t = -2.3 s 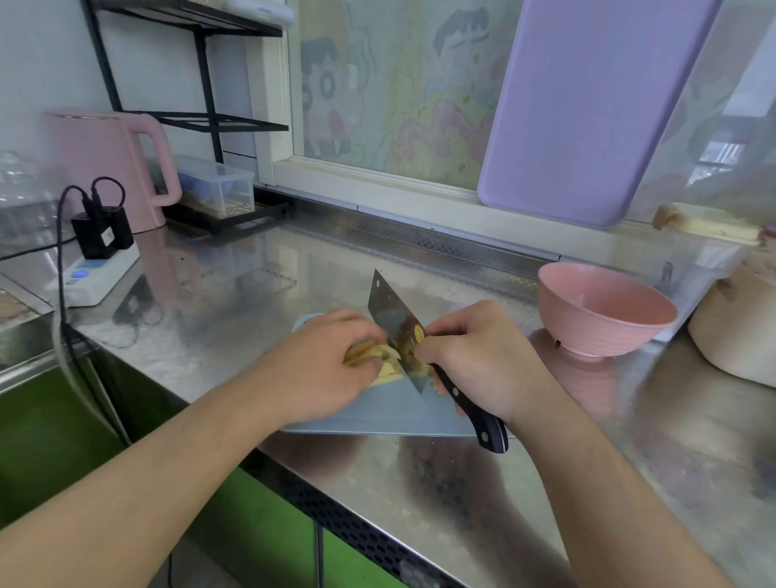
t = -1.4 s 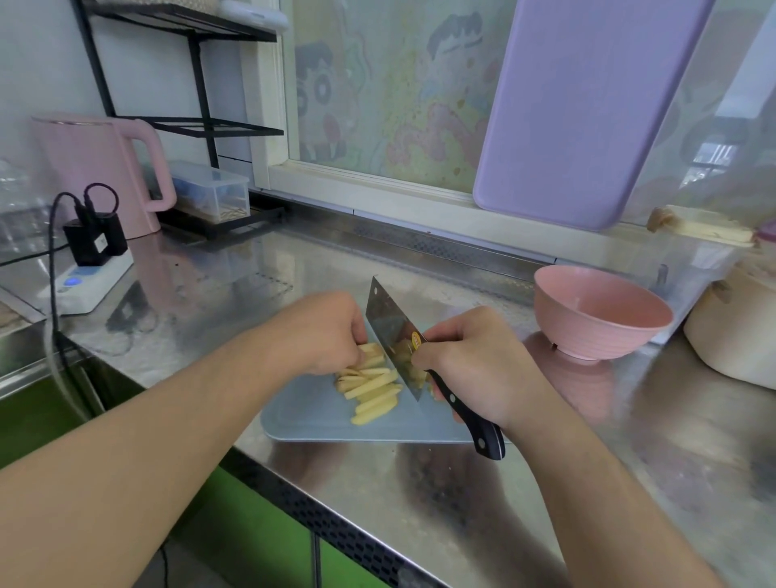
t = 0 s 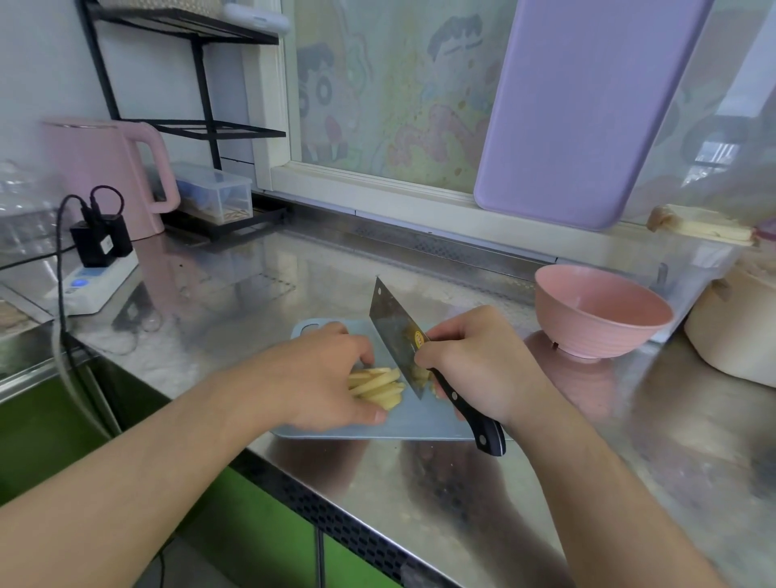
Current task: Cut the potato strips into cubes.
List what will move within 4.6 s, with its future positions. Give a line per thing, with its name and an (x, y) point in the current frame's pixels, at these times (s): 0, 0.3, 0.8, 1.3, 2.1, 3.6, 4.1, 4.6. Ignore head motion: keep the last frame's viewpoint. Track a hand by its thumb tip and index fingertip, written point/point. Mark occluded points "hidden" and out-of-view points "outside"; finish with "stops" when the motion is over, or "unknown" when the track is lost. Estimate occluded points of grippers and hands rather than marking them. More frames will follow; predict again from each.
bunch of potato strips: (375, 386) (378, 374) (378, 368) (376, 368) (378, 369) (375, 369) (375, 369) (386, 370)
left hand: (388, 417)/(376, 367) (386, 393)/(377, 364) (385, 374)/(383, 334) (336, 368)/(368, 344) (360, 357)/(371, 360) (335, 362)/(353, 352) (335, 357)/(339, 361) (377, 355)/(378, 363)

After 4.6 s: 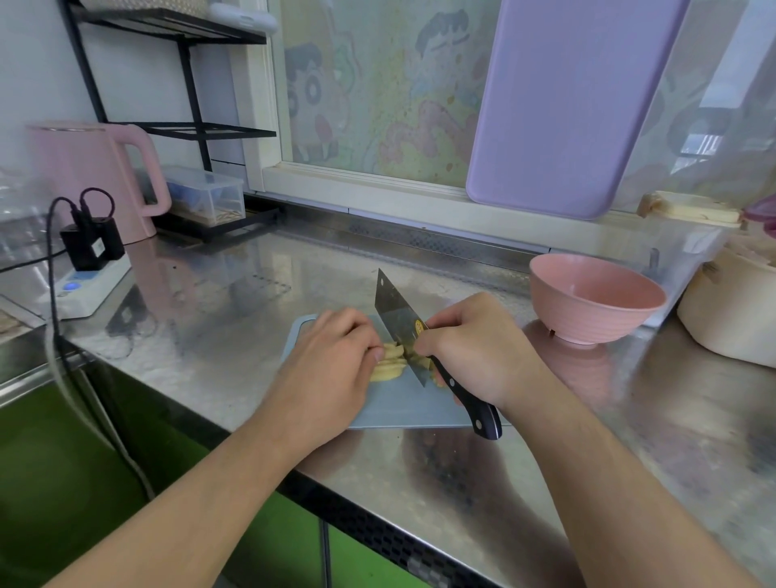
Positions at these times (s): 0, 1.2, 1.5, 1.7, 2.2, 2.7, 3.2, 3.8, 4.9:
cleaver with black handle: (416, 342) (417, 334) (419, 340) (419, 346) (402, 348) (424, 338) (419, 356) (415, 347) (404, 358)
right hand: (429, 349)/(439, 361) (437, 334)/(445, 356) (439, 335)/(453, 361) (433, 339)/(454, 362) (414, 337)/(418, 364) (437, 324)/(460, 363) (432, 344)/(456, 378) (428, 333)/(453, 367) (416, 341)/(440, 371)

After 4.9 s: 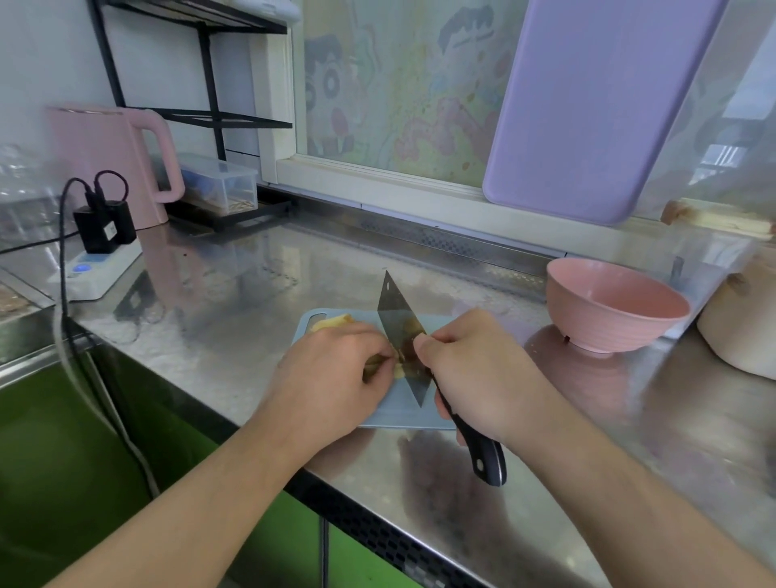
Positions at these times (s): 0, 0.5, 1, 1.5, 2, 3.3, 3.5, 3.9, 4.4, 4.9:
cleaver with black handle: (416, 356) (419, 350) (406, 359) (419, 348) (410, 364) (435, 361) (434, 352) (425, 358) (425, 361) (415, 352)
left hand: (388, 357)/(392, 360) (387, 356)/(386, 363) (386, 358)/(386, 364) (381, 354)/(383, 356) (380, 357)/(375, 366) (406, 375)/(393, 359) (390, 359)/(390, 349) (390, 359)/(388, 363) stops
right hand: (429, 339)/(453, 372) (438, 336)/(458, 375) (413, 339)/(418, 365) (436, 329)/(460, 375) (422, 340)/(437, 371) (446, 344)/(460, 378) (449, 334)/(473, 373) (438, 337)/(466, 379) (439, 342)/(464, 377) (428, 333)/(449, 371)

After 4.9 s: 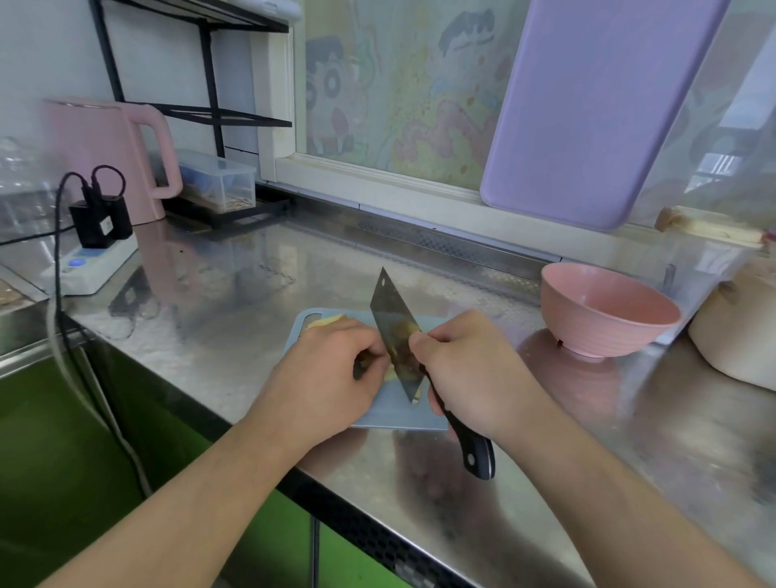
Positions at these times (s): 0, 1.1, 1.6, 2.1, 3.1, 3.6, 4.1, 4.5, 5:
cleaver with black handle: (409, 353) (399, 361) (409, 353) (406, 358) (397, 364) (406, 364) (401, 357) (396, 364) (392, 363)
left hand: (382, 357)/(382, 365) (376, 362)/(375, 369) (369, 350)/(374, 358) (370, 358)/(376, 360) (385, 380)/(376, 364) (382, 370)/(378, 362) (362, 353)/(364, 347) (366, 357)/(368, 357) (367, 357)/(371, 359)
right hand: (422, 335)/(442, 372) (408, 337)/(430, 362) (426, 333)/(452, 378) (425, 338)/(449, 375) (411, 341)/(435, 373) (419, 339)/(445, 369) (413, 333)/(444, 376) (408, 341)/(434, 373) (405, 340)/(415, 372)

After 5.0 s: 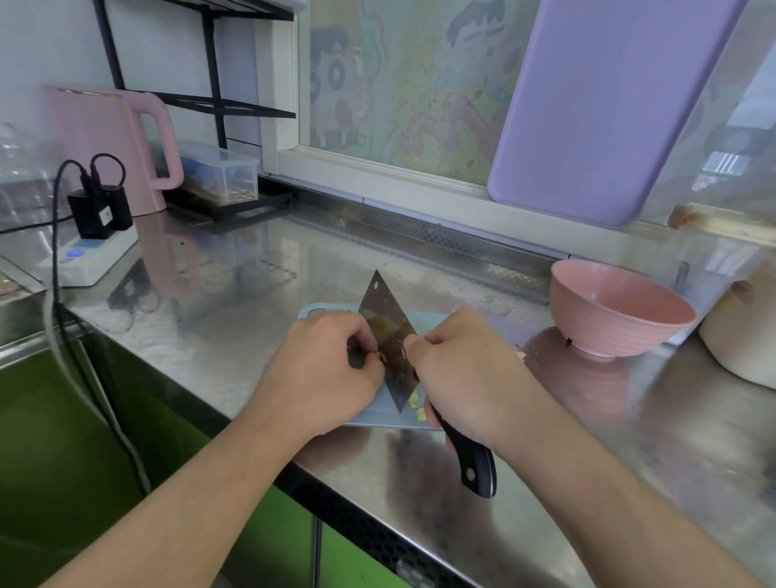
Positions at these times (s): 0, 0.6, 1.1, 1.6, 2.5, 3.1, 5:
cleaver with black handle: (400, 360) (410, 354) (399, 363) (394, 369) (414, 371) (426, 349) (406, 374)
left hand: (373, 353)/(377, 356) (374, 358)/(377, 349) (342, 345)/(361, 347) (352, 348)/(364, 344) (373, 354)/(371, 352) (383, 350)/(377, 351) (343, 329)/(351, 320)
right hand: (414, 337)/(423, 370) (430, 332)/(457, 370) (414, 336)/(434, 373) (400, 351)/(416, 375) (426, 344)/(433, 381) (451, 333)/(456, 375) (420, 352)/(421, 382)

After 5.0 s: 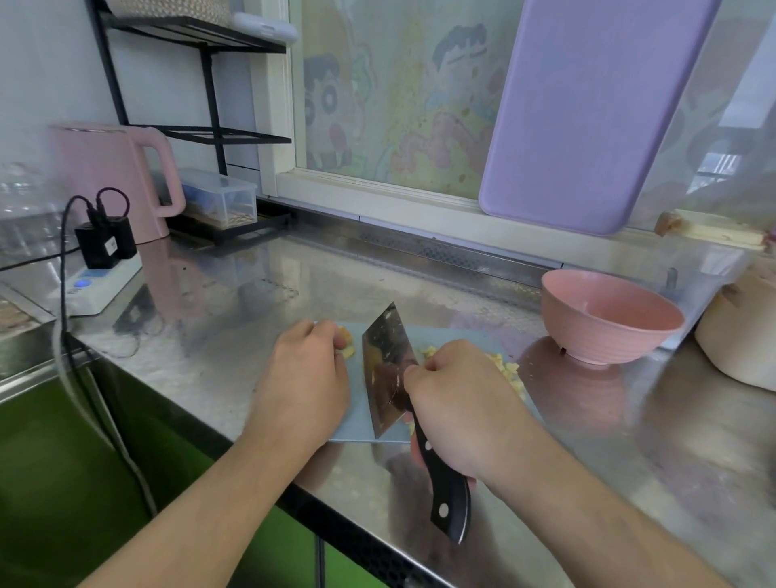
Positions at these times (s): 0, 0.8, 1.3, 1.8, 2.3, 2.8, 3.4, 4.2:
cleaver with black handle: (398, 390) (413, 392) (441, 357) (427, 333) (441, 368) (444, 366) (451, 355) (461, 353)
left hand: (338, 347)/(346, 338) (343, 354)/(353, 347) (371, 367)/(384, 361) (356, 310)/(373, 312) (419, 345)/(440, 356) (461, 358)/(449, 355) (433, 312)/(422, 341) (460, 294)/(448, 342)
right hand: (411, 368)/(413, 397) (435, 373)/(448, 405) (465, 348)/(476, 386) (445, 359)/(463, 365) (464, 377)/(487, 378) (455, 384)/(512, 370) (481, 371)/(517, 366) (501, 368)/(541, 369)

